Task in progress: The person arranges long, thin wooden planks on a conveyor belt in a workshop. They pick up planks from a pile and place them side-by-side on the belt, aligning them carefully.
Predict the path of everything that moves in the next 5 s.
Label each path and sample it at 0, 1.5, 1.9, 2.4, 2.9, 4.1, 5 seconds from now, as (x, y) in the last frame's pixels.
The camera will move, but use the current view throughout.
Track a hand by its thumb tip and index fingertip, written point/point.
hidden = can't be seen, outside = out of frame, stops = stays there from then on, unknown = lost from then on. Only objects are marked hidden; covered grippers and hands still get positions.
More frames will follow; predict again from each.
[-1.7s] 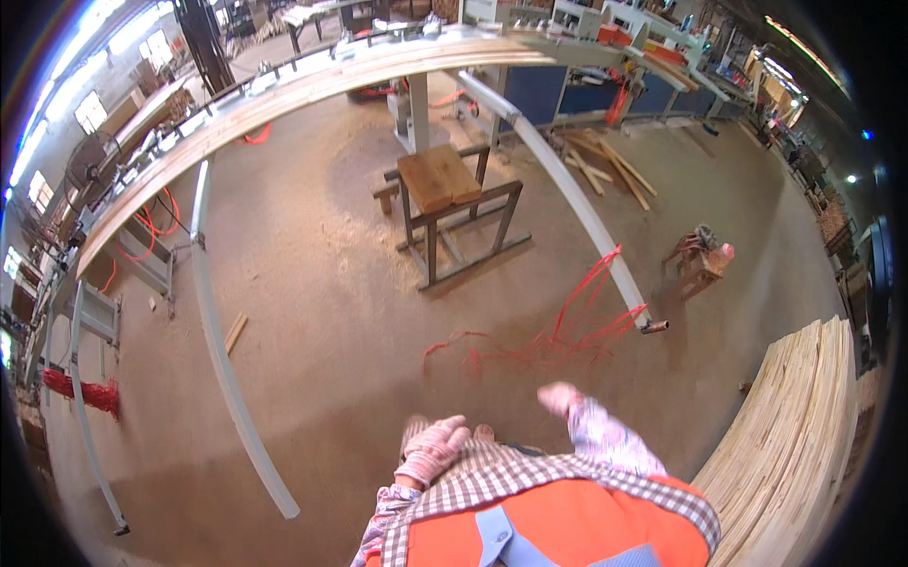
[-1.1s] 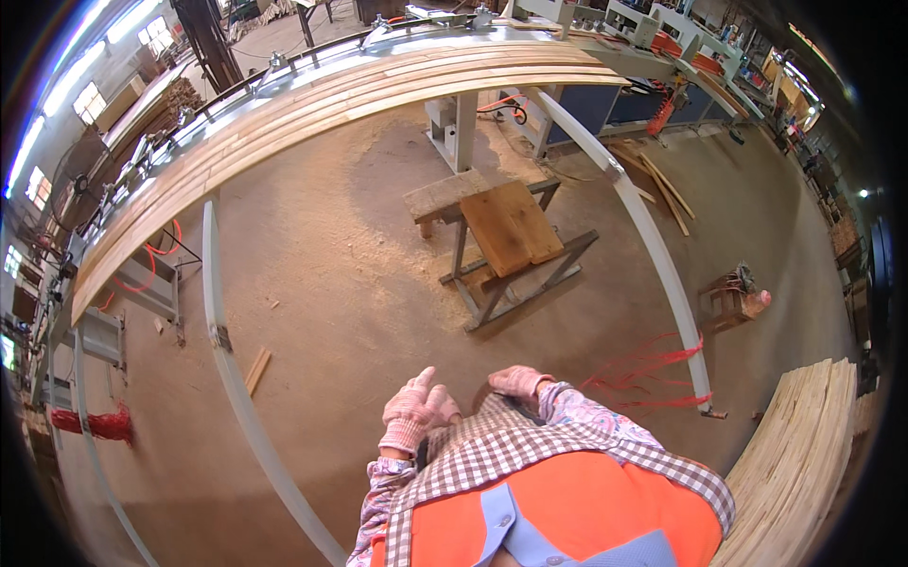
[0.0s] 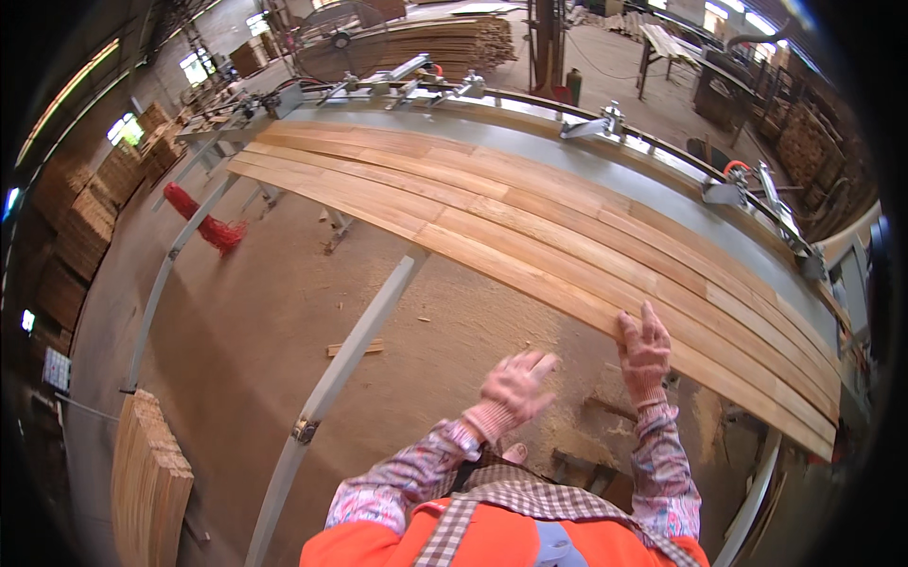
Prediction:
bundle of long wooden planks: hidden (474, 251) (467, 249) (470, 247) (471, 248) (490, 246) (490, 239)
long wooden plank: (518, 274) (471, 237) (461, 240) (459, 235) (461, 237) (478, 237) (471, 241)
long wooden plank: (526, 251) (502, 221) (471, 241) (470, 240) hidden hidden hidden
long wooden plank: (535, 227) (535, 227) (535, 227) (485, 248) (478, 258) hidden hidden
long wooden plank: (542, 207) (542, 207) (542, 207) (542, 207) (484, 238) (497, 254) hidden
long wooden plank: (549, 189) (549, 189) (549, 189) (549, 189) (549, 189) (502, 246) hidden
long wooden plank: (555, 177) (555, 177) (555, 177) (555, 177) (555, 177) (522, 188) (500, 218)
left hand: (553, 394)/(551, 356) (565, 312)/(571, 293) (560, 314)/(576, 275) (573, 295)/(594, 255) (568, 304)/(592, 249) (572, 315)/(597, 262) (585, 236)/(558, 244)
right hand: (624, 339)/(626, 316) (626, 291)/(613, 264) (614, 292)/(609, 257) (630, 296)/(621, 286) (631, 290)/(610, 268) (644, 245)/(637, 215) (649, 304)/(670, 275)

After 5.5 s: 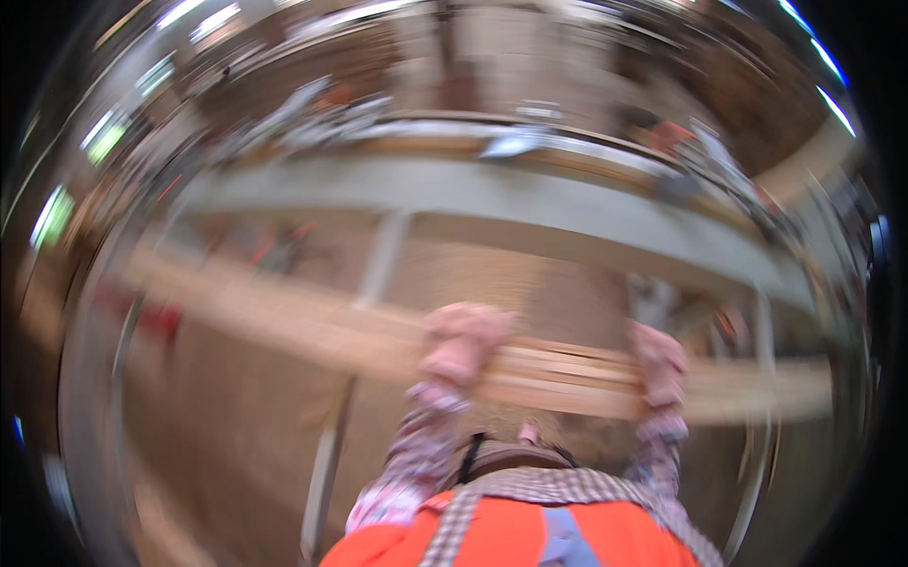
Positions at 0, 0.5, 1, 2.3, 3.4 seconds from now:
bundle of long wooden planks: (490, 366) (578, 383) (640, 382) (586, 385) (556, 389)
long wooden plank: (490, 153) (490, 153) (490, 153) (532, 269) (528, 350)
left hand: (477, 336)/(493, 321) (435, 348)/(439, 333) (459, 359)/(470, 339) (497, 293)/(495, 277) (534, 368)/(529, 369)
right hand: (639, 347)/(639, 332) (599, 333)/(597, 352) (732, 379)/(750, 384) (628, 317)/(642, 300) (613, 330)/(610, 328)

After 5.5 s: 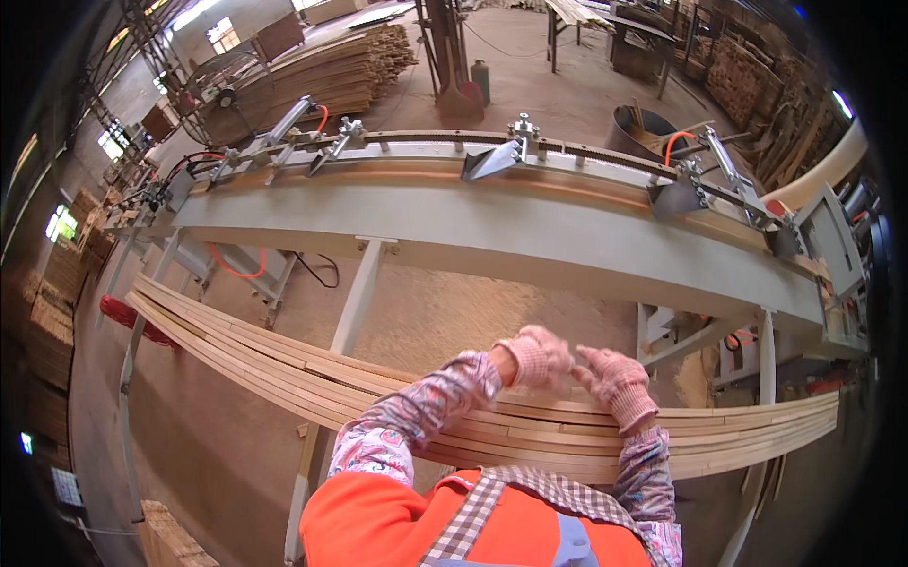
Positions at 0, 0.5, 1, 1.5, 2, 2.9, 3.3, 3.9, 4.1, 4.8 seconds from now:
bundle of long wooden planks: (475, 432) (475, 432) (475, 432) (517, 405) (521, 406) (538, 413) (537, 426) (543, 459) (549, 462) (549, 429)
long wooden plank: (475, 173) (582, 284) (583, 364) (566, 388) (572, 393) hidden hidden hidden hidden hidden
left hand: (567, 387)/(559, 370) (548, 302)/(546, 262) (534, 357)/(514, 339) (514, 366)/(507, 367) (524, 385)/(529, 376) (516, 376)/(527, 371) (526, 378)/(539, 381) (553, 395)/(551, 388) (556, 394)/(552, 389) (537, 391)/(543, 380)
right hand: (576, 376)/(585, 352) (573, 348)/(594, 313) (567, 338)/(586, 307) (581, 342)/(593, 317) (560, 339)/(566, 322) (589, 350)/(583, 340) (586, 355)/(584, 366) (710, 335)/(722, 320) (728, 343)/(744, 325) (578, 354)/(577, 351)

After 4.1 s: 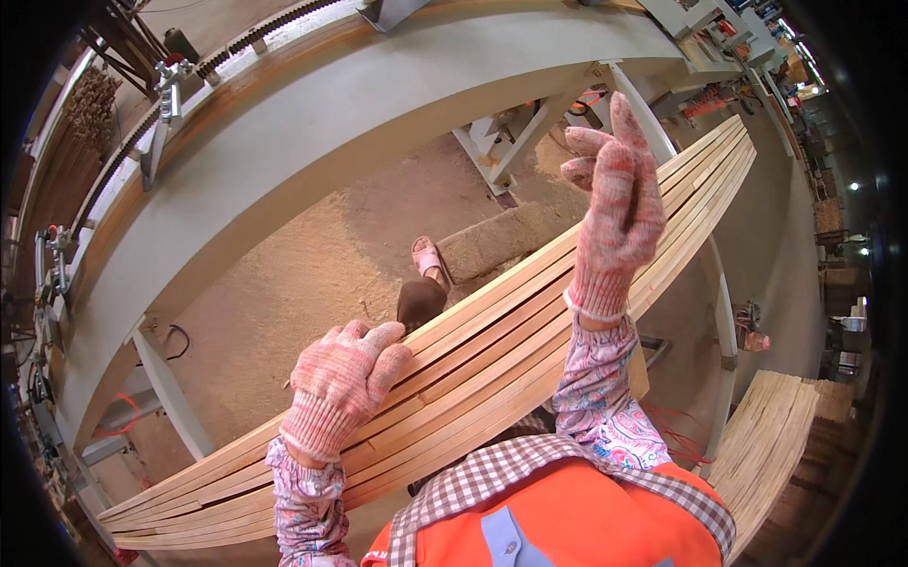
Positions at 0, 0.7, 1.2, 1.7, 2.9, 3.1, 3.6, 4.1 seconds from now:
bundle of long wooden planks: (468, 369) (447, 347) (439, 320) (438, 297) (429, 320) (440, 338) (435, 345) (460, 338)
long wooden plank: (277, 78) (277, 78) (396, 145) (511, 233) (463, 307) hidden hidden hidden
left hand: (400, 350)/(395, 335) (379, 353)/(378, 329) (267, 214)/(250, 200) (329, 261)/(322, 241) (360, 325)/(355, 293) (363, 320)/(354, 289) (325, 294)/(332, 274) (370, 314)/(358, 296)
right hand: (612, 148)/(623, 106) (392, 272)/(394, 259) (382, 257)/(381, 254) (347, 247)/(335, 230) (371, 252)/(360, 224) (377, 279)/(380, 263) (391, 274)/(391, 269) (389, 284)/(405, 276)

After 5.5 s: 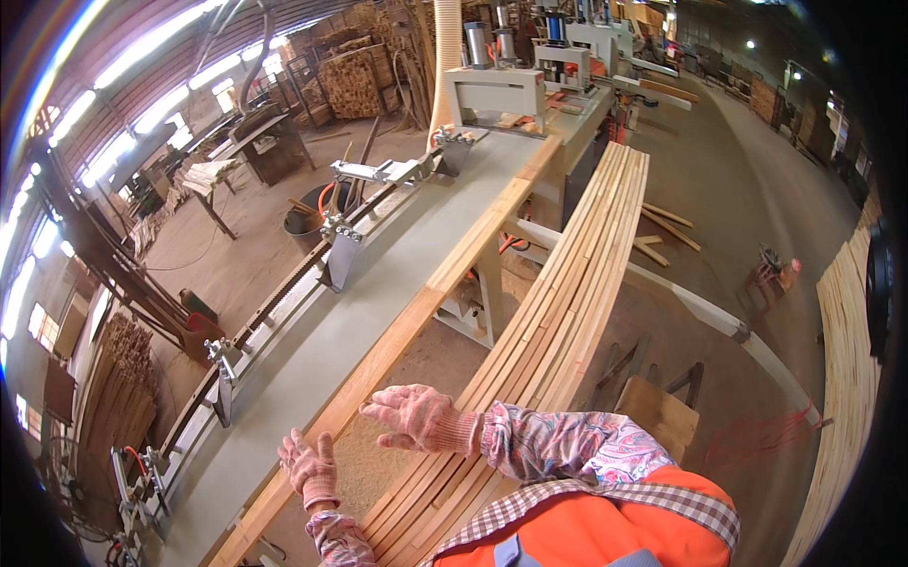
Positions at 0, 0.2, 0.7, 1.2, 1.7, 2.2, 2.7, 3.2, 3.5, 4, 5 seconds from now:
long wooden plank: (352, 397) (355, 400) (430, 411) (404, 411) (458, 409) (476, 414) hidden hidden hidden hidden hidden
long wooden plank: hidden hidden hidden hidden hidden hidden (314, 304) (314, 304) (314, 304) (332, 373) (418, 425)
left hand: (325, 437)/(293, 433) (316, 435)/(302, 432) (352, 466)/(342, 472) (336, 453)/(328, 455) (352, 499)/(358, 478) (378, 504)/(379, 497) (383, 503)/(384, 494) (379, 505)/(379, 497) (376, 504)/(377, 494) (341, 456)/(319, 429) (362, 483)/(358, 477)
right hand: (381, 444)/(366, 406) (379, 444)/(364, 407) (394, 462)/(402, 453) (383, 462)/(407, 447) (373, 471)/(364, 450) (375, 458)/(371, 441) (394, 458)/(411, 459) (390, 468)/(409, 465) (389, 464)/(396, 453) (392, 457)/(393, 455) (376, 462)/(370, 449)

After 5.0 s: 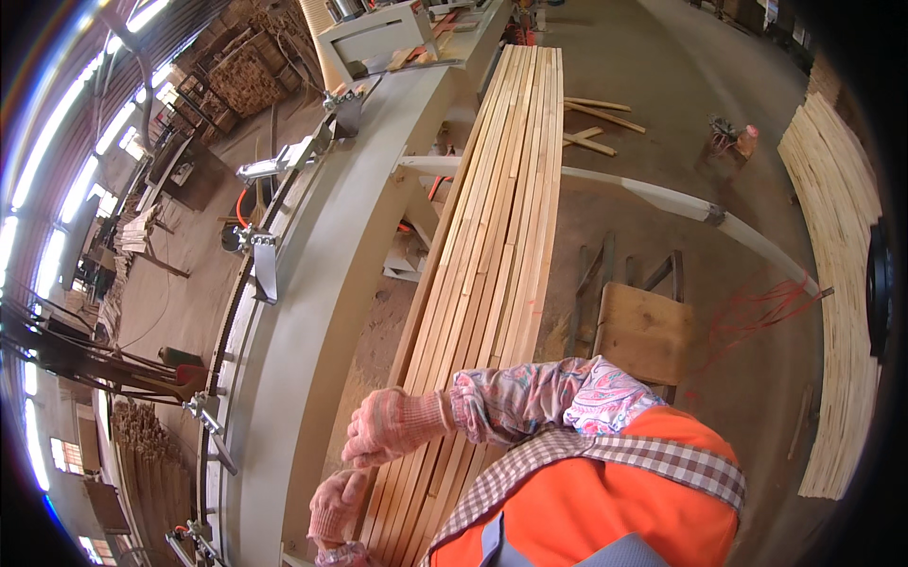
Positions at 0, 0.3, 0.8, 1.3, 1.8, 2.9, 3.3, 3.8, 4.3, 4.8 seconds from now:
bundle of long wooden planks: (436, 456) (438, 448) (445, 445) (441, 444) (434, 455) (429, 538) (414, 507) (436, 446) stops
long wooden plank: hidden hidden (243, 365) (243, 365) (243, 365) (243, 365) (243, 365) (327, 401) (378, 400) (379, 435)
left hand: (365, 485)/(361, 478) (375, 494)/(377, 489) (382, 486)/(388, 482) (383, 483)/(385, 490) (390, 503)/(391, 490) (376, 448)/(385, 453) (386, 455)/(387, 446) (320, 447)/(304, 448) (346, 466)/(347, 469) (344, 487)/(355, 473)
right hand: (364, 465)/(355, 454) (360, 464)/(360, 456) (387, 446)/(395, 435) (386, 458)/(391, 442) (394, 456)/(396, 454) (378, 413)/(383, 403) (366, 411)/(346, 402) (355, 428)/(339, 403) (348, 434)/(331, 413) (348, 434)/(331, 416)

